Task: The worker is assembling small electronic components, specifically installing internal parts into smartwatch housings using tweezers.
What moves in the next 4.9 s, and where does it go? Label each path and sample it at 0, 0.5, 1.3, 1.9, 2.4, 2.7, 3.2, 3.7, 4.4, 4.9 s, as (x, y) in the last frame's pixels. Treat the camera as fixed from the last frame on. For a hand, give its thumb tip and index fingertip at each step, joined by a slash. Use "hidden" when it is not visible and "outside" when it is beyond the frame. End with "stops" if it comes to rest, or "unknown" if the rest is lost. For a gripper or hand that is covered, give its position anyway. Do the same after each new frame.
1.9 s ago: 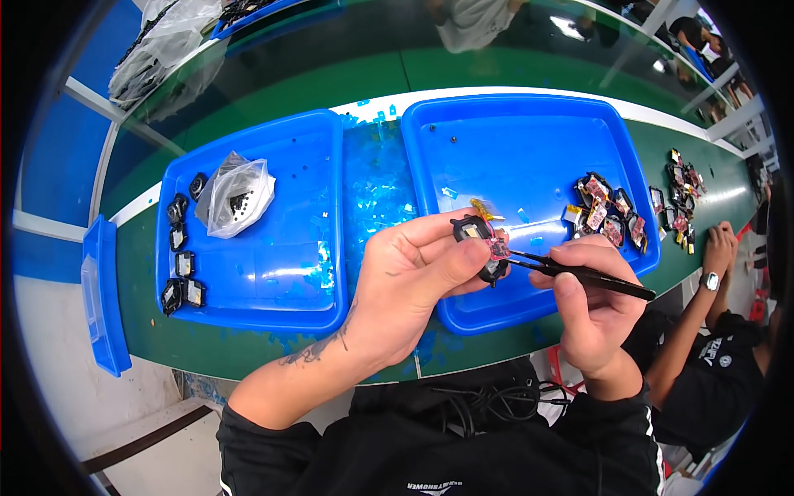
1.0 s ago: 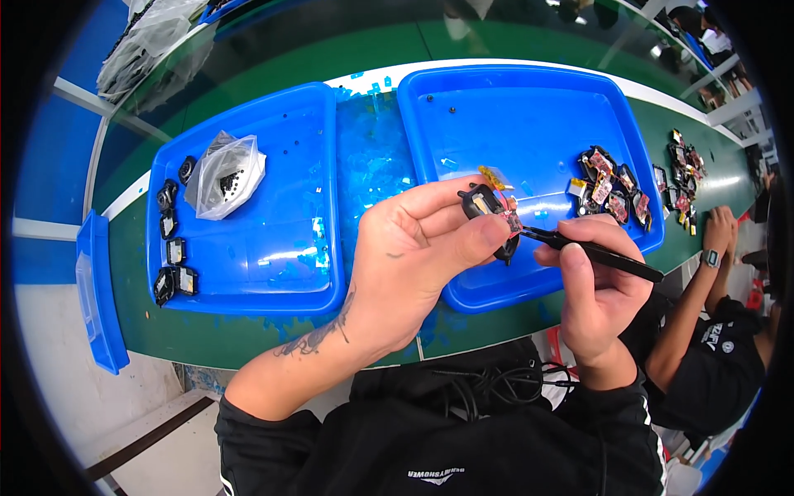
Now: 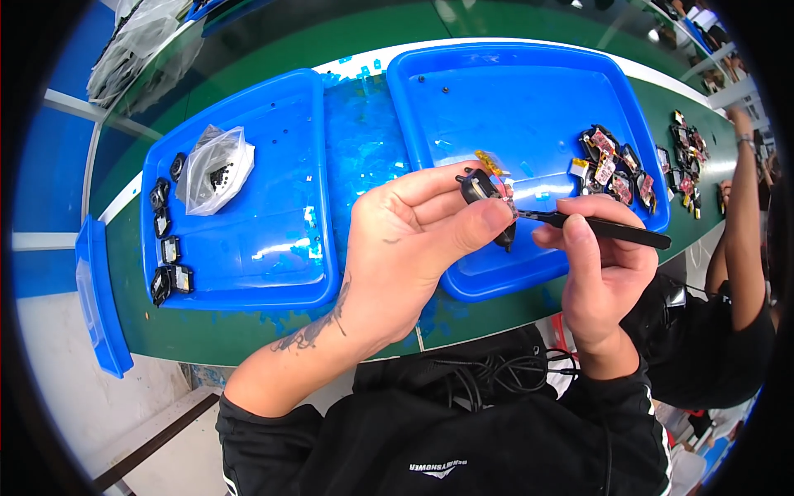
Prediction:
black tweezers: (595, 227) (608, 225) (558, 311) (554, 325) (591, 224) (587, 215) outside (572, 32) (618, 122) (691, 127)
black smartwatch housing with circuit board and battery: (489, 205) (501, 213) (534, 215) (538, 198) (526, 200) (519, 197) outside outside outside outside
black smartwatch housing with circuit board and battery: (599, 141) (599, 141) (599, 141) (599, 141) (599, 141) (599, 141) (599, 141) (599, 141) (599, 141) (638, 109)
left hand: (504, 199)/(498, 168) (497, 201)/(504, 179) (504, 209)/(522, 189) (503, 222)/(512, 172) (500, 228)/(472, 158) (498, 227)/(490, 178) (529, 255)/(543, 201) (528, 273)/(545, 230) (500, 238)/(519, 216) (483, 206)/(488, 168)
right hand: (568, 221)/(567, 201) (585, 216)/(580, 200) (535, 246)/(534, 216) (536, 251)/(532, 241) (518, 234)/(525, 221) (517, 219)/(523, 211) (499, 6)/(507, 14) (504, 25)/(527, 28) (610, 148)/(613, 137) (648, 111)/(644, 108)

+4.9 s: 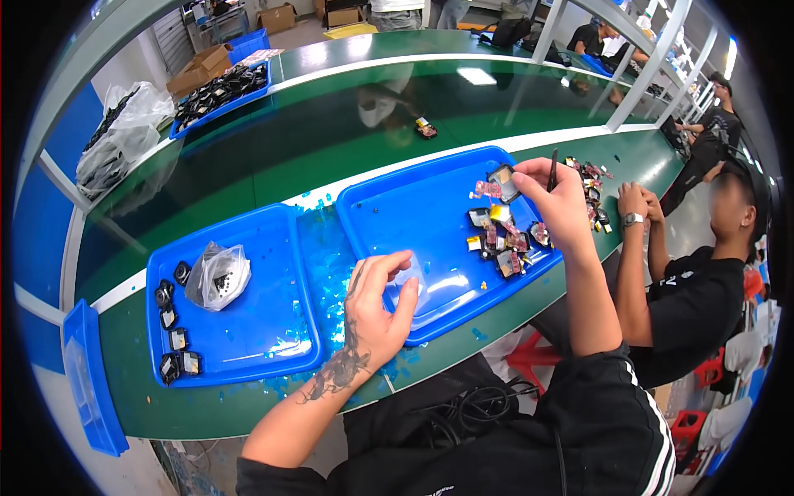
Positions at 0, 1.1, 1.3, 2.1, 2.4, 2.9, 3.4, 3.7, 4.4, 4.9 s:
black tweezers: (552, 174) (481, 248) (482, 251) (489, 291) (473, 304) (488, 264) (497, 283) (499, 284) (513, 309) (518, 305)
black smartwatch housing with circuit board and battery: (501, 185) (421, 253) (422, 261) (420, 276) (426, 275) (431, 280) (434, 295) (434, 295) (434, 306) (436, 308)
left hand: (410, 282)/(407, 257) (423, 284)/(405, 252) (416, 289)/(416, 270) (422, 283)/(430, 271) (422, 286)/(435, 272) (435, 297)/(437, 287) (444, 309)/(443, 298) (437, 308)/(440, 292) (437, 311)/(450, 293) (435, 308)/(452, 295)
right hand: (515, 181)/(514, 178) (438, 251)/(434, 241) (443, 253)/(437, 251) (442, 315)/(440, 296) (434, 303)/(432, 294) (458, 279)/(456, 279) (458, 287)/(460, 288) (464, 285)/(463, 283) (474, 298)/(468, 289) (474, 299)/(468, 293)

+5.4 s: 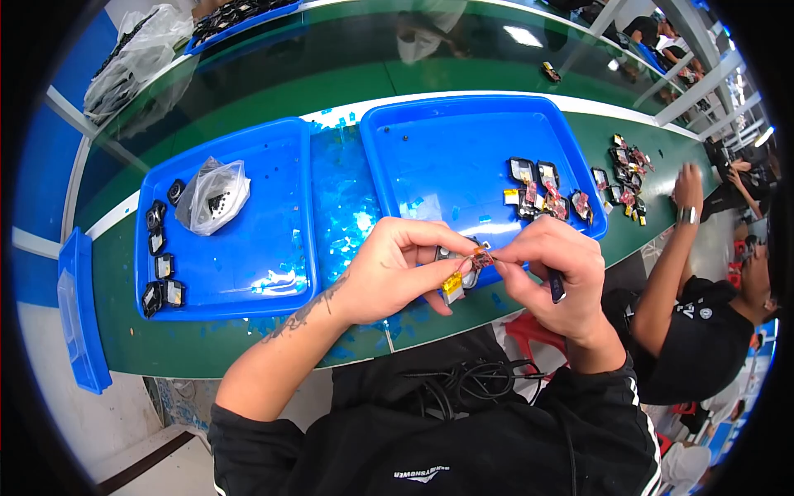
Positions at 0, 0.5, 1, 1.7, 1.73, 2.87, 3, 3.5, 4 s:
black tweezers: (556, 285) (553, 285) (401, 130) (236, 197) (236, 198) (562, 200) (554, 209) (559, 258) (557, 238)
black smartwatch housing with circuit board and battery: (459, 265) (462, 268) (480, 312) (462, 350) (463, 347) (447, 230) (448, 227) (454, 236) (466, 238)
left hand: (458, 261)/(479, 253) (463, 262)/(480, 255) (481, 312)/(498, 306) (461, 362)/(484, 357) (461, 360)/(485, 355) (450, 241)/(467, 214) (449, 245)/(467, 214) (451, 250)/(469, 227) (456, 257)/(475, 231)
right hand: (507, 264)/(503, 254) (509, 263)/(507, 252) (380, 150)/(384, 145) (244, 200)/(237, 198) (244, 200)/(237, 197) (502, 203)/(512, 188) (493, 212)/(504, 196) (495, 233)/(496, 220) (493, 238)/(504, 225)

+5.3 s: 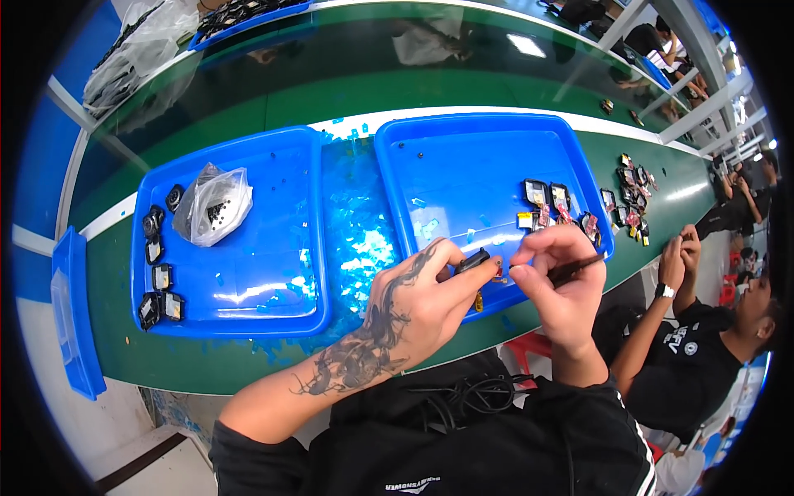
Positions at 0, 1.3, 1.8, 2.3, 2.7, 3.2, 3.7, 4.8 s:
black tweezers: (568, 269) (563, 277) (565, 279) (559, 270) (599, 289) (580, 312) (554, 326) (528, 319)
black smartwatch housing with circuit board and battery: (475, 267) (487, 273) (490, 280) (490, 285) (476, 299) (462, 298) (462, 299) (471, 269)
left hand: (468, 288)/(491, 262) (471, 288)/(496, 268) (469, 292)/(496, 274) (469, 291)/(490, 285) (477, 303)/(498, 285) (466, 295)/(479, 291) (480, 306)/(492, 289) (471, 284)/(477, 262)
right hand: (510, 274)/(523, 241) (515, 282)/(526, 257) (515, 290)/(528, 275) (523, 292)/(526, 276) (639, 277)/(565, 284) (569, 343)/(562, 304) (526, 347)/(538, 323) (504, 322)/(522, 302)

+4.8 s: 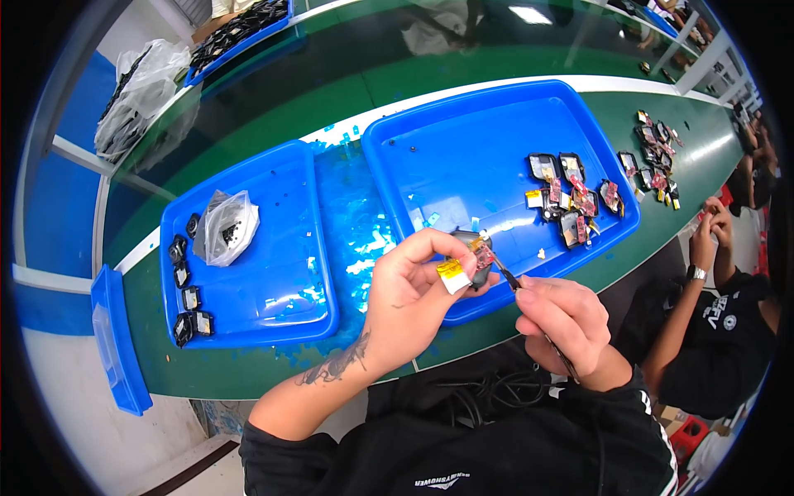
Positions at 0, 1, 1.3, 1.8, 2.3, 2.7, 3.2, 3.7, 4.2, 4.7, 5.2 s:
black tweezers: (533, 310) (576, 242) (571, 241) (566, 246) (569, 242) (584, 263) (579, 290) (576, 291) (573, 283) (572, 288) (574, 302)
black smartwatch housing with circuit board and battery: (469, 259) (470, 238) (473, 243) (477, 245) (486, 250) (487, 273) (487, 276) stops
left hand: (471, 276)/(474, 251) (481, 260)/(488, 233) (485, 265)/(494, 240) (482, 276)/(462, 197) (490, 293)/(460, 194) (495, 315)/(448, 248) (492, 316)/(452, 254) (490, 310)/(443, 256) (492, 314)/(447, 262) (487, 311)/(450, 268) (485, 309)/(446, 275)
right hand: (509, 314)/(523, 292) (589, 229)/(569, 223) (573, 229)/(556, 228) (562, 239)/(552, 233) (567, 237)/(556, 234) (567, 263)/(559, 255) (540, 294)/(546, 271) (568, 297)/(563, 274) (558, 285)/(552, 266) (547, 284)/(550, 268) (551, 292)/(553, 278)

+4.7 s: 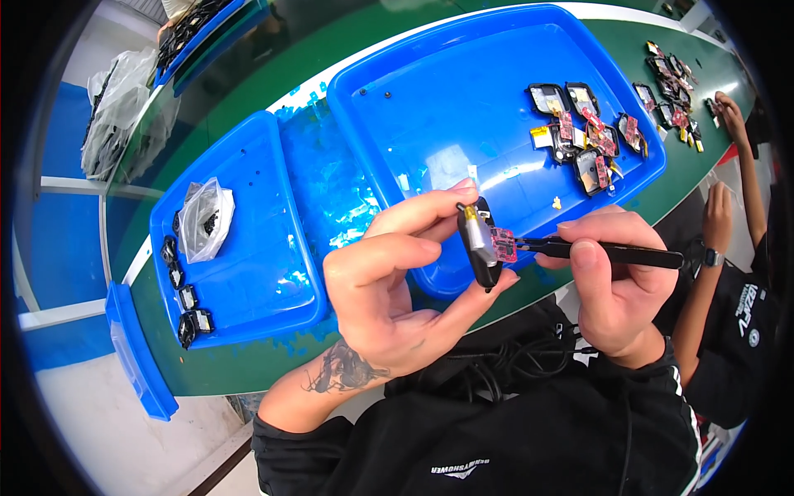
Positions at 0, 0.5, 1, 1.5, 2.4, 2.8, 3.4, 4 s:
black tweezers: (598, 252) (602, 273) (599, 225) (592, 244) (593, 238) (620, 223) (542, 317) (583, 211)
black smartwatch housing with circuit board and battery: (483, 243) (480, 244) (458, 232) (469, 240) (472, 242) (479, 238) (492, 215) (491, 215)
left hand: (494, 283)/(431, 240) (492, 281)/(427, 252) (484, 259)/(380, 232) (492, 279)/(401, 247) (490, 277)/(407, 260) (500, 285)/(412, 222) (482, 262)/(455, 181) (474, 242)/(465, 186)
right hand: (567, 247)/(569, 227) (572, 261)/(575, 241) (608, 213)/(583, 202) (592, 237)/(571, 214) (591, 223)/(558, 208) (582, 217)/(568, 217) (519, 258)/(511, 241) (513, 231)/(544, 196)

